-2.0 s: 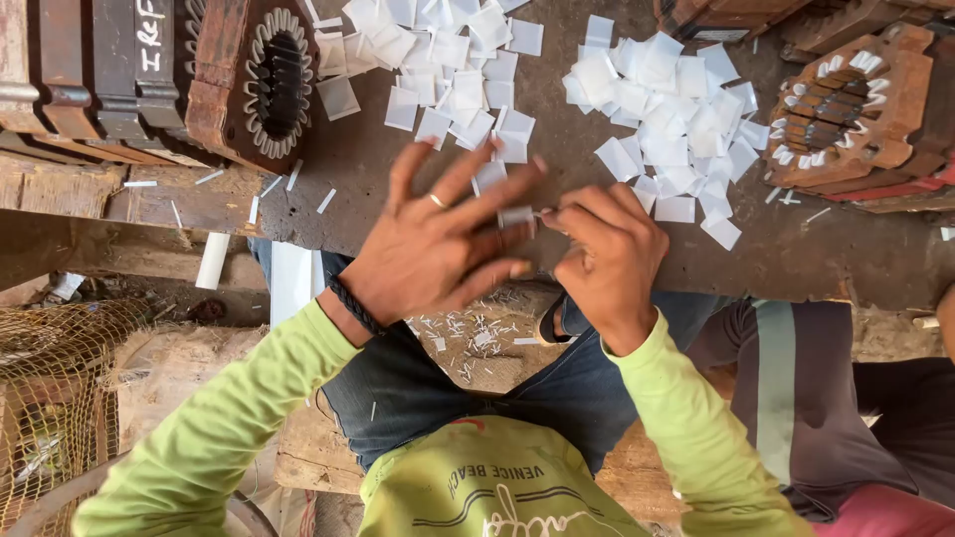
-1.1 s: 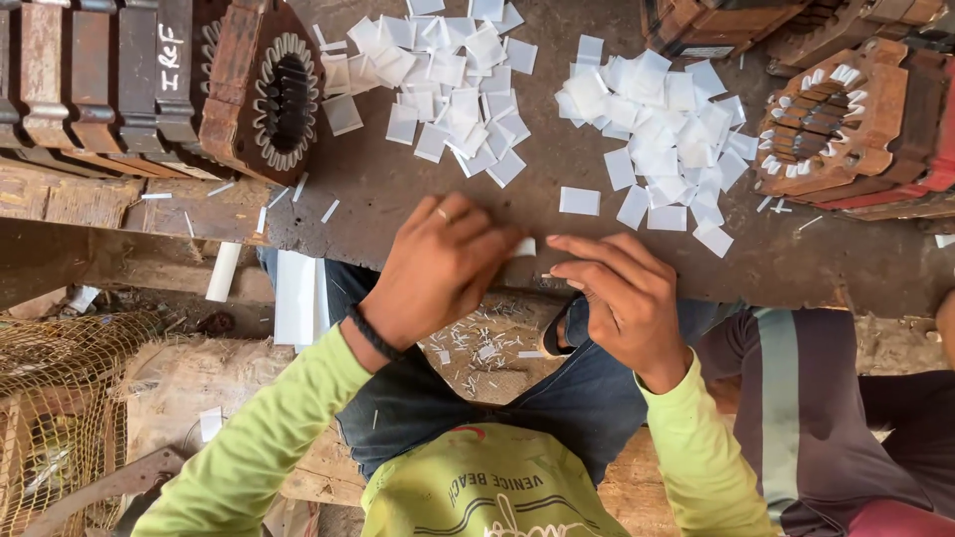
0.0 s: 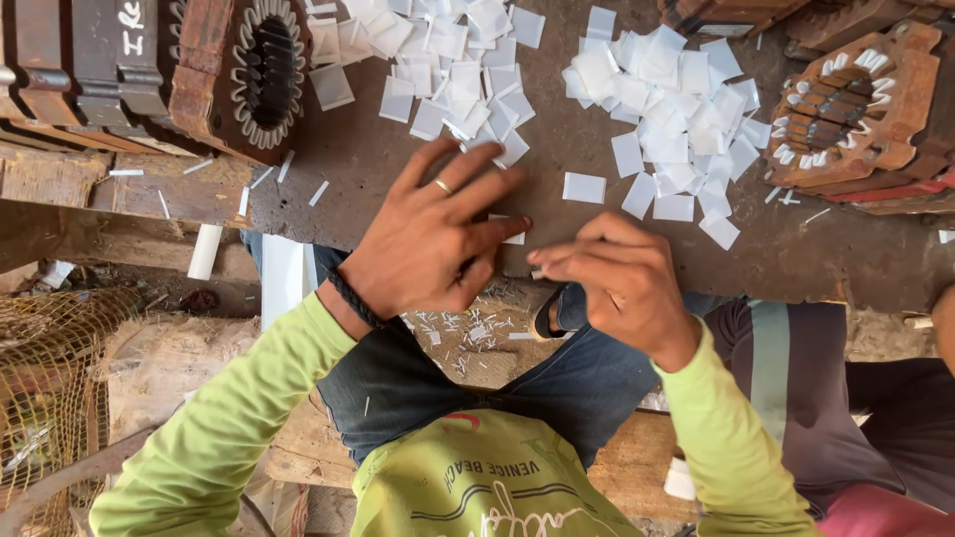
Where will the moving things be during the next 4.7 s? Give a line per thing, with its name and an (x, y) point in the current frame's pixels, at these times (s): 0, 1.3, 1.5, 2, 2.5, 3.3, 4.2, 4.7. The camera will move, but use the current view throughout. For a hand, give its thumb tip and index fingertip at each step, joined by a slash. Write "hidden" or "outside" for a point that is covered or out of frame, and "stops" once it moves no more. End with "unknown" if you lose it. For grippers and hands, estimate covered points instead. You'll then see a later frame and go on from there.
small red-handled blade tool: (539, 273) (546, 280) (599, 267) (597, 242) (577, 259) (544, 285) (600, 260) (604, 256)
white insulation paper piece: (512, 231) (521, 239) (524, 227) (510, 238) (493, 197) (494, 185) stops
white insulation paper piece: (583, 188) (583, 188) (583, 188) (583, 188) (583, 188) (519, 253) stops
left hand: (483, 257)/(514, 228) (525, 278)/(508, 245) (486, 262)/(527, 230) (476, 254)/(516, 231) (504, 236)/(503, 201) (506, 252)/(510, 226) (477, 254)/(525, 244) (491, 298)/(523, 258)
right hand: (578, 263)/(551, 269) (585, 273)/(561, 266) (579, 283)/(552, 271) (577, 254)/(550, 252) (585, 234)/(562, 217) (589, 283)/(558, 277) (569, 260)/(549, 249) (567, 260)/(556, 244)

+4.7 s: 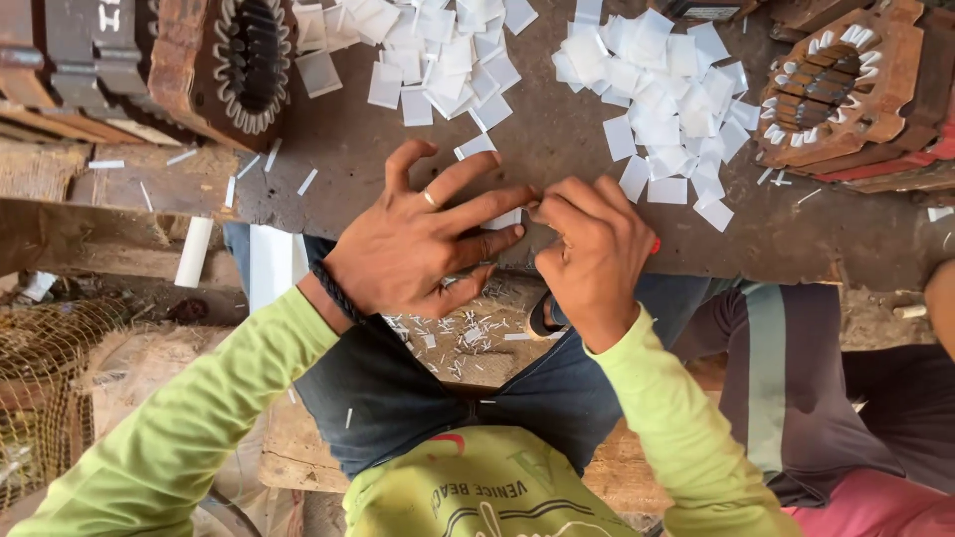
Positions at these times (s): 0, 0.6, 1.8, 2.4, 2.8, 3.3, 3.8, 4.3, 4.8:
small red-handled blade tool: (594, 227) (551, 218) (583, 249) (586, 225) (618, 252) (659, 288) (573, 220) (571, 244) (509, 200)
white insulation paper piece: (504, 218) (496, 241) hidden (507, 221) (504, 220) (497, 139) stops
white insulation paper piece: (634, 178) (634, 178) (634, 178) (634, 178) (634, 178) (636, 196) (481, 221) (488, 213) (476, 213)
left hand: (483, 275)/(514, 233) (465, 286)/(498, 266) (463, 255)/(510, 208) (469, 242)/(512, 208) (502, 276)/(509, 231) (628, 268)/(615, 203) (452, 249)/(457, 226) (446, 242)/(468, 222) (441, 228)/(482, 203)
right hand: (557, 233)/(546, 217) (572, 225)/(556, 217) (548, 255)/(536, 255) (568, 239)/(544, 233) (560, 237)/(540, 215) (646, 265)/(655, 259) (557, 225)/(507, 184) (554, 244)/(534, 246) (542, 210)/(513, 201)

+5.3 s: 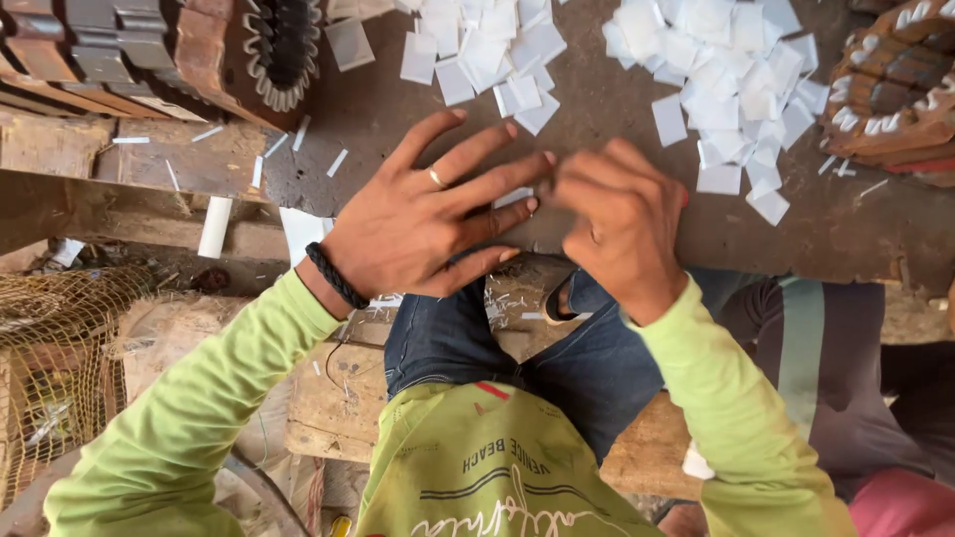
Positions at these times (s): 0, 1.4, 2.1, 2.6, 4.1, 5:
small red-handled blade tool: hidden (610, 243) (600, 209) hidden (556, 248) (559, 246)
white insulation paper piece: (515, 197) (518, 223) (500, 210) (563, 116) stops
white insulation paper piece: (670, 119) (670, 119) (670, 119) (670, 119) (526, 203) (527, 209)
left hand: (509, 258)/(528, 203) (477, 243)/(529, 195) (467, 246)/(517, 201) (523, 171)/(505, 120) (496, 223)/(539, 196) (496, 233)/(542, 185)
right hand: (582, 205)/(559, 195) (588, 243)/(560, 240) (585, 224)/(552, 222) (607, 177)/(598, 170) (596, 242)/(569, 245) (604, 213)/(584, 197)

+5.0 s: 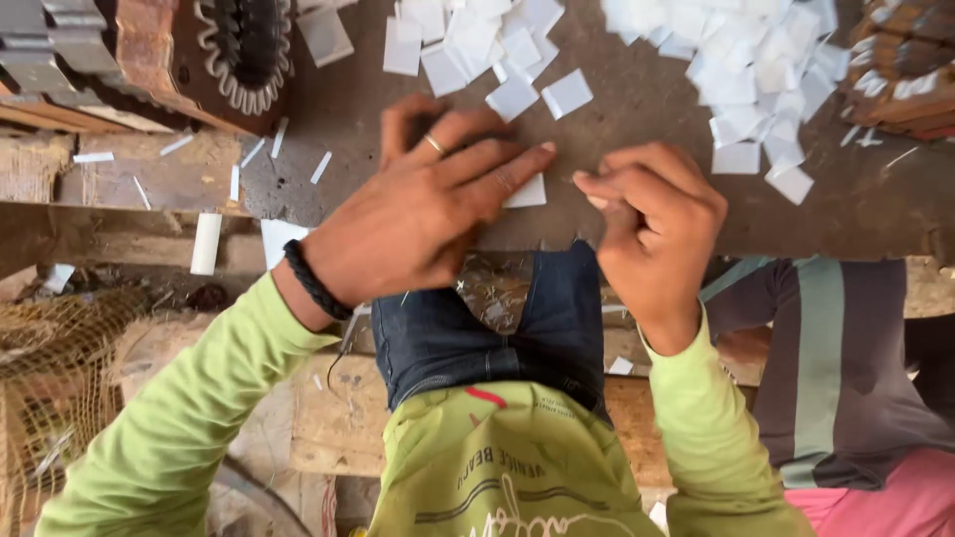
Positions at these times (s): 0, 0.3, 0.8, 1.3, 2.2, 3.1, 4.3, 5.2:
small red-handled blade tool: (563, 230) (564, 229) (623, 224) (555, 214) (625, 181) (684, 184) (572, 216) (607, 227)
white insulation paper piece: hidden hidden hidden hidden hidden hidden (575, 168) (602, 134)
left hand: (493, 221)/(540, 166) (539, 229)/(519, 196) (495, 228)/(535, 175) (491, 206)/(523, 189) (489, 211)/(528, 181) (544, 94)/(553, 55) (507, 238)/(503, 213) (467, 228)/(506, 188)
right hand: (609, 190)/(587, 174) (620, 222)/(582, 220) (589, 232)/(571, 231) (599, 201)/(571, 216) (598, 193)/(566, 197) (662, 160)/(669, 156) (614, 205)/(589, 205) (576, 241)/(547, 250)

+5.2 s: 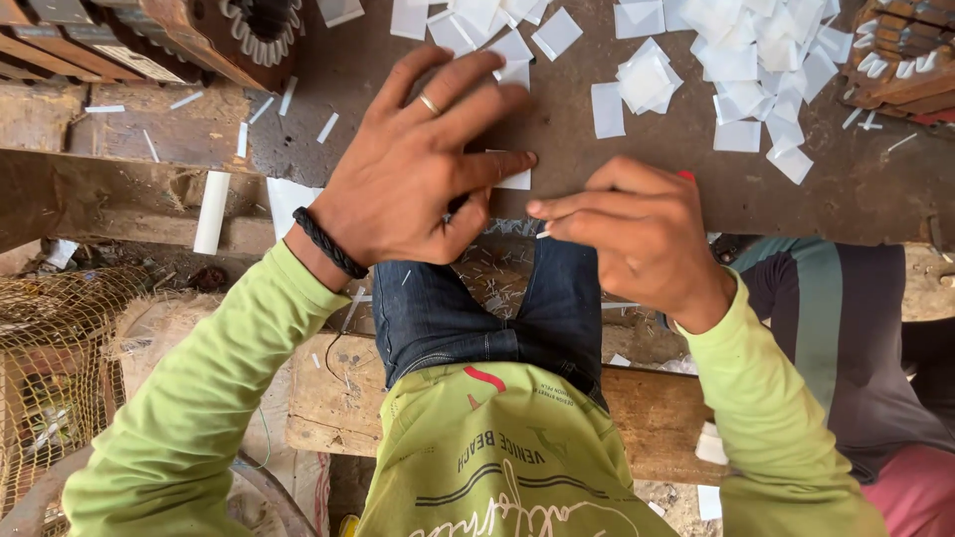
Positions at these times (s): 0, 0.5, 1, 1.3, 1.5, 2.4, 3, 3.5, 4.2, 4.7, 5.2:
small red-handled blade tool: (615, 206) (629, 177) (548, 158) (558, 222) (568, 225) (623, 189) (611, 208) (601, 223) (562, 236) (629, 188) (567, 191)
white insulation paper piece: (512, 173) (522, 178) (517, 176) (535, 176) (540, 173) (520, 169) (509, 118) hidden hidden hidden hidden
white insulation paper piece: (607, 109) (607, 109) (607, 109) (607, 109) (607, 109) (607, 109) (607, 109) (547, 187) (522, 180) (528, 186) (530, 183)
left hand: (478, 200)/(518, 163) (485, 191)/(522, 164) (502, 225)/(534, 171) (532, 226)/(505, 187) (542, 218)/(516, 176) (483, 188)/(529, 162) (526, 179)/(515, 135) (542, 225)/(516, 190) (494, 206)/(523, 178) (491, 201)/(525, 172) (521, 226)/(530, 178)
right hand: (583, 219)/(555, 226) (598, 188)/(575, 196) (595, 164)/(568, 161) (596, 213)/(573, 214) (603, 218)/(583, 210) (590, 194)/(568, 195) (612, 180)/(588, 170) (632, 219)/(621, 220) (602, 227)/(576, 233) (600, 199)/(575, 200) (598, 171)/(591, 195)

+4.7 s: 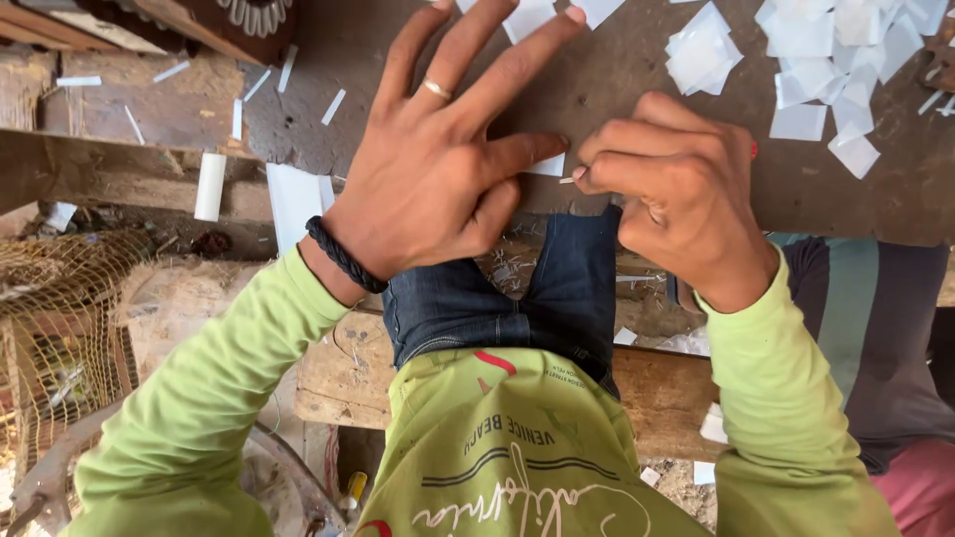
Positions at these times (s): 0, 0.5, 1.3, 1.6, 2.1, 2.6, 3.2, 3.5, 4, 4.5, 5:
small red-handled blade tool: (658, 166) (588, 168) (586, 197) (586, 208) (651, 199) (664, 171) (629, 172) (644, 181) (587, 214) (651, 160) (654, 161)
white insulation paper piece: (548, 163) (549, 161) (560, 171) (556, 171) (550, 170) (551, 164) (557, 51) (550, 55) (540, 60) stops
white insulation paper piece: hidden hidden hidden hidden hidden hidden hidden (650, 103) (541, 155) (532, 168) (531, 159)
left hand: (505, 179)/(544, 146) (537, 207)/(548, 154) (494, 196)/(577, 140) (568, 197)/(535, 162) (507, 196)/(542, 146) (496, 199)/(550, 160) (586, 116)/(577, 47) (627, 167)/(605, 118) (499, 185)/(504, 163) (485, 186)/(535, 149) (527, 231)/(541, 166)
right hand: (625, 178)/(597, 179) (623, 147)/(616, 173) (654, 163)/(622, 137) (625, 194)/(607, 195) (606, 213)/(586, 217) (633, 181)/(599, 181) (654, 173)/(650, 167) (651, 181)/(662, 182) (623, 195)/(605, 202) (605, 151)/(595, 167) (616, 166)/(593, 153)

